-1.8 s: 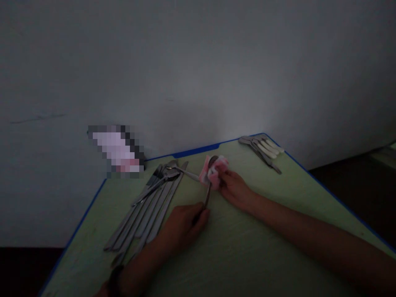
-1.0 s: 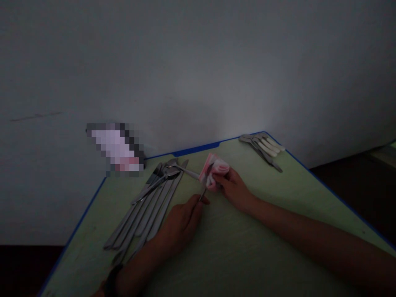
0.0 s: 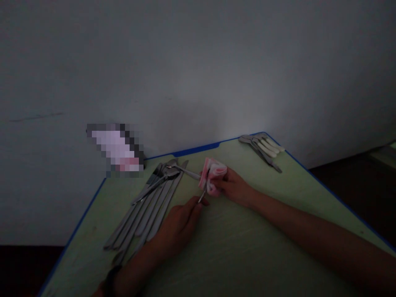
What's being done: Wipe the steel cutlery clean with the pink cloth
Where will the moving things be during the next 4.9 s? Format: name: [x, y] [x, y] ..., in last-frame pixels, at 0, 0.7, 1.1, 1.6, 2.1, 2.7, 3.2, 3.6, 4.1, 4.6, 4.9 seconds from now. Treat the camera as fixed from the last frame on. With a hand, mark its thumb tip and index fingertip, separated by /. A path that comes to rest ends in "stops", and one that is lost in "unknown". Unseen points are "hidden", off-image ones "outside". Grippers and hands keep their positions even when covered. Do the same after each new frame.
steel spoon: [203, 194] [181, 154] [168, 151] [189, 136] [185, 154] [184, 131] [178, 125] [172, 132] [184, 138] [177, 132] [176, 130]
pink and white cloth: [213, 175] [197, 141] [186, 140] [193, 114] [196, 136] [190, 110] [206, 99] [206, 128] [196, 127] [186, 128] [189, 135]
left hand: [203, 205]/[208, 205] [173, 159]/[177, 168] [159, 154]/[161, 164] [186, 144]/[195, 147] [172, 159]/[178, 171] [186, 134]/[193, 144] [156, 139]/[163, 145] [140, 126]/[148, 130] [169, 128]/[173, 131] [154, 120]/[159, 123] [153, 121]/[159, 122]
right hand: [210, 184]/[208, 175] [202, 150]/[197, 145] [190, 150]/[175, 139] [195, 108]/[182, 116] [197, 139]/[191, 139] [192, 102]/[180, 112] [206, 92]/[202, 105] [205, 133]/[199, 135] [192, 131]/[184, 133] [192, 120]/[177, 133] [191, 132]/[185, 140]

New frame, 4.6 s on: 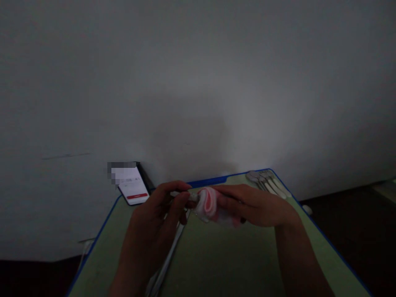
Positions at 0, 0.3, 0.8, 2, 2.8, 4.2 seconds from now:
steel spoon: [204, 205] [204, 205] [189, 196] [208, 193] [220, 188] [196, 211]
pink and white cloth: [213, 205] [216, 212] [225, 191] [222, 163] [214, 171] [210, 208]
left hand: [185, 194]/[186, 190] [185, 197]/[187, 192] [158, 192]/[158, 192] [196, 218]/[203, 221] [188, 204]/[189, 205] [193, 212]/[191, 214]
right hand: [221, 202]/[204, 205] [219, 213]/[210, 212] [228, 192]/[223, 191] [230, 156]/[215, 157] [215, 170]/[210, 179] [211, 217]/[208, 213]

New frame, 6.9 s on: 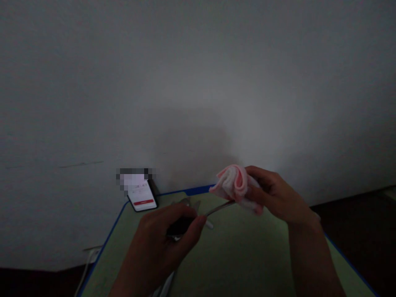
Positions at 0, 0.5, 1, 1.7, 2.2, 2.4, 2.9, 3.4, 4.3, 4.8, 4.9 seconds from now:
steel spoon: [213, 211] [215, 212] [215, 212] [210, 213] [210, 217] [209, 217] [203, 212] [184, 202] [192, 204] [204, 208] [204, 210]
pink and white cloth: [235, 186] [236, 188] [236, 192] [232, 210] [226, 221] [225, 223] [238, 224] [232, 216] [226, 169] [211, 178] [208, 180]
left hand: [201, 219]/[198, 226] [204, 220]/[201, 224] [204, 221]/[200, 225] [204, 220]/[199, 217] [204, 217]/[205, 213] [204, 218]/[204, 212] [193, 212]/[189, 200] [171, 195]/[149, 174] [198, 204]/[204, 215] [210, 211]/[212, 224] [212, 211]/[213, 226]
right hand: [242, 189]/[230, 178] [243, 189]/[230, 178] [244, 189]/[231, 182] [237, 206]/[228, 193] [226, 225]/[213, 216] [225, 225]/[218, 220] [236, 221]/[235, 222] [230, 212]/[226, 211] [236, 160]/[224, 158] unknown

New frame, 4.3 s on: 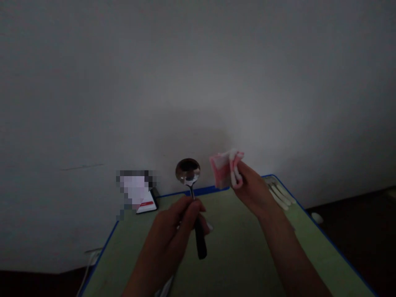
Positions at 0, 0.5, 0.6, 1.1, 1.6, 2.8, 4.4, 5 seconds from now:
steel spoon: [194, 204] [205, 209] [206, 210] [219, 196] [209, 194] [214, 192] [212, 192] [211, 189]
pink and white cloth: [226, 169] [212, 178] [209, 180] [236, 165] [218, 173] [237, 166] [219, 178] [215, 182]
left hand: [199, 204]/[205, 215] [212, 211]/[213, 225] [213, 211]/[215, 226] [208, 215]/[211, 225] [207, 210]/[205, 225] [198, 216]/[200, 210] [204, 213]/[207, 215] [203, 213]/[205, 219]

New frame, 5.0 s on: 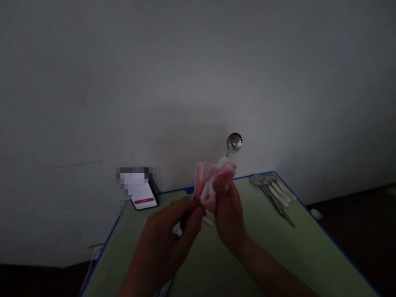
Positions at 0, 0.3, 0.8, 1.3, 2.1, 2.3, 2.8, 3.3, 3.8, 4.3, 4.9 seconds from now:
steel spoon: [209, 188] [211, 194] [211, 196] [210, 194] [202, 193] [204, 194] [207, 195] [210, 187] [207, 185] stops
pink and white cloth: [213, 181] [224, 178] [219, 183] [218, 185] [202, 184] [207, 182] [210, 183] [207, 185] [206, 185] stops
left hand: [201, 212]/[203, 218] [191, 217]/[192, 233] [189, 216]/[197, 235] [191, 215]/[189, 252] [200, 207]/[199, 230] [206, 217]/[208, 225] [199, 227]/[202, 247] [202, 222]/[201, 242] [202, 225]/[202, 241] stops
right hand: [219, 179]/[209, 183] [231, 171]/[217, 177] [225, 179]/[213, 186] [220, 182]/[211, 188] [207, 180]/[199, 188] [210, 179]/[203, 188] [212, 177]/[207, 189] [210, 183]/[203, 184] [204, 185]/[200, 179] stops

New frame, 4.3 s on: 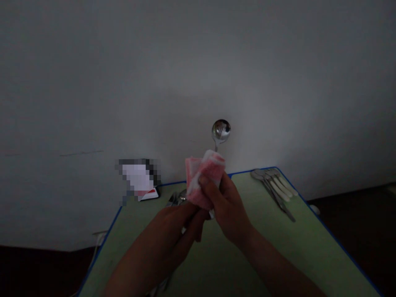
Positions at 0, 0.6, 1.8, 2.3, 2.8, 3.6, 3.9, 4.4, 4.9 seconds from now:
steel spoon: [207, 180] [207, 180] [206, 180] [210, 200] [215, 208] [220, 217] [220, 217] [219, 219] [219, 215]
pink and white cloth: [205, 179] [204, 180] [202, 180] [213, 173] [220, 169] [226, 196] stops
left hand: [204, 218]/[203, 232] [205, 218]/[203, 231] [205, 219]/[203, 232] [203, 230]/[197, 250] unknown

